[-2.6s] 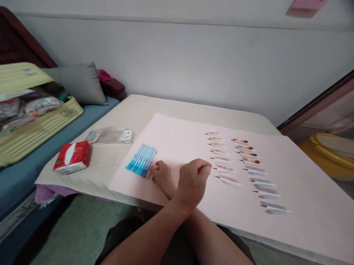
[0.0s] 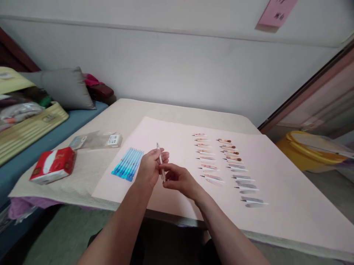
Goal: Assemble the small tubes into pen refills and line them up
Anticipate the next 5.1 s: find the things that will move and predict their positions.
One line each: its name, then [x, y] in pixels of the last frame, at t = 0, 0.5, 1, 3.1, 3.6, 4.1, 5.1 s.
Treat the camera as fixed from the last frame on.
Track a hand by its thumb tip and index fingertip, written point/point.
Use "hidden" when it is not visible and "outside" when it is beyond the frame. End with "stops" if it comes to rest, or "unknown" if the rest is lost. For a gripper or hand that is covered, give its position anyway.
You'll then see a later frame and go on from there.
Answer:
white pen with orange pattern: [161, 163] [160, 161] [160, 161] [140, 167] stops
left hand: [161, 150]/[163, 150] [162, 151]/[164, 151] [162, 151]/[164, 150] [180, 165]/[185, 169] [178, 163]/[183, 168] [183, 162]/[185, 167] [190, 170]/[188, 174]
right hand: [164, 183]/[159, 169] [162, 184]/[157, 166] [163, 180]/[157, 169] [136, 181]/[134, 182] unknown

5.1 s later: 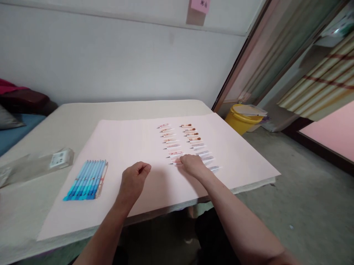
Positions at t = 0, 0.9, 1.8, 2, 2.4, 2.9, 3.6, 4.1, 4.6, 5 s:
white pen tip section: hidden [161, 175] [141, 165] [136, 165] [134, 164] [134, 165] [132, 161] [143, 161] [142, 159] [140, 159]
thin pen refill: [175, 163] [175, 163] [172, 166] [157, 161] [146, 170] [145, 171] [146, 169] [149, 168] stops
left hand: [150, 166]/[150, 171] [164, 174]/[163, 174] [143, 165]/[143, 165] [136, 163]/[136, 163] [132, 162]/[134, 158] [132, 162]/[136, 158] [133, 159]/[135, 157] [145, 159]/[147, 160] [145, 159]/[148, 159] [143, 158]/[145, 158]
right hand: [185, 164]/[183, 163] [164, 175]/[164, 175] [179, 167]/[176, 168] [166, 167]/[164, 165] [154, 176]/[152, 175] [154, 176]/[152, 175] [156, 174]/[155, 174] [152, 169]/[152, 171] [153, 169]/[155, 170] [153, 171]/[152, 170]

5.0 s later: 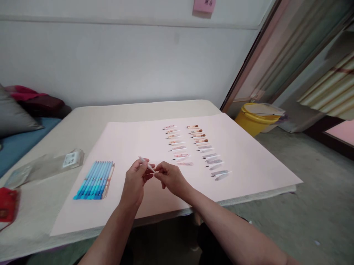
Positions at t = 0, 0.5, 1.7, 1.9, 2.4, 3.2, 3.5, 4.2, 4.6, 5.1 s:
white pen tip section: [144, 161] [144, 161] [133, 164] [133, 165] [134, 163] [130, 160] [135, 162] stops
thin pen refill: [152, 169] [153, 168] [146, 167] [146, 167] [146, 167] [144, 166] hidden hidden hidden hidden
pink patterned pen barrel: [186, 163] [186, 163] [165, 167] [161, 169] [159, 171] [159, 171] [157, 170] [157, 170] [155, 169] [152, 169]
left hand: [147, 161]/[149, 161] [149, 162]/[151, 164] [137, 163]/[136, 164] [137, 163]/[137, 164] [138, 160]/[138, 162] [134, 158]/[134, 159] [140, 160]/[141, 162] [140, 161]/[141, 162] [141, 161]/[142, 162] [139, 161]/[139, 162]
right hand: [157, 174]/[156, 173] [158, 172]/[160, 170] [167, 169]/[168, 170] [164, 173]/[162, 172] [163, 173]/[160, 173] [165, 173]/[162, 172] [163, 173]/[161, 172] [162, 173]/[160, 172] [161, 171]/[159, 173] [159, 173]/[153, 171]

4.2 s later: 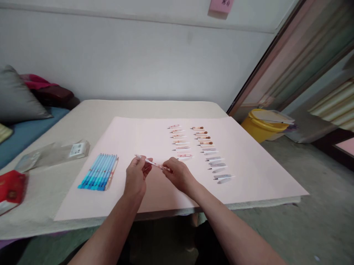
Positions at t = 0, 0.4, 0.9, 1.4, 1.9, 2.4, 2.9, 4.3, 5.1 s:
pink patterned pen barrel: [161, 167] [160, 166] [156, 166] [156, 165] [155, 166] stops
left hand: [145, 156]/[146, 158] [147, 157]/[147, 158] [144, 156]/[144, 158] [144, 155]/[146, 156] [144, 156]/[142, 155] stops
right hand: [166, 171]/[164, 170] [165, 169]/[163, 170] [163, 170]/[158, 168] [162, 168]/[159, 167] [160, 170]/[157, 168] [159, 170]/[157, 168] [159, 171]/[155, 169] [159, 170]/[158, 168] [156, 173]/[155, 167]

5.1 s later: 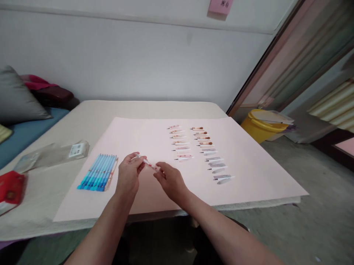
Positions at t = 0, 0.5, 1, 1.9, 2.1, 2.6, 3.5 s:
left hand: [144, 157]/[140, 153] [144, 157]/[139, 152] [144, 156]/[141, 153] [146, 156]/[144, 152] [138, 152]/[140, 152] [137, 153]/[137, 153] [145, 156]/[146, 156]
right hand: [156, 174]/[154, 167] [155, 170]/[153, 175] [155, 170]/[153, 174] [155, 170]/[154, 176] [157, 172]/[154, 175] [153, 174]/[150, 178] [150, 186]/[146, 177]

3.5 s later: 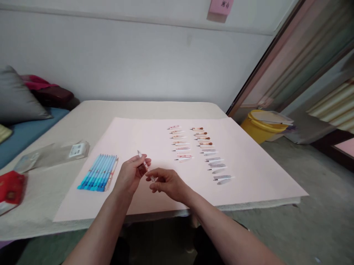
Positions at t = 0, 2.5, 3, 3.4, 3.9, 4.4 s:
white pen tip section: [141, 157] hidden hidden [117, 164] stops
pink patterned pen barrel: [150, 173] hidden hidden [112, 181] stops
left hand: [145, 156]/[146, 156] [147, 162]/[153, 163] [149, 163]/[154, 163] [146, 161]/[151, 161] [151, 161]/[154, 163] [153, 163]/[155, 165]

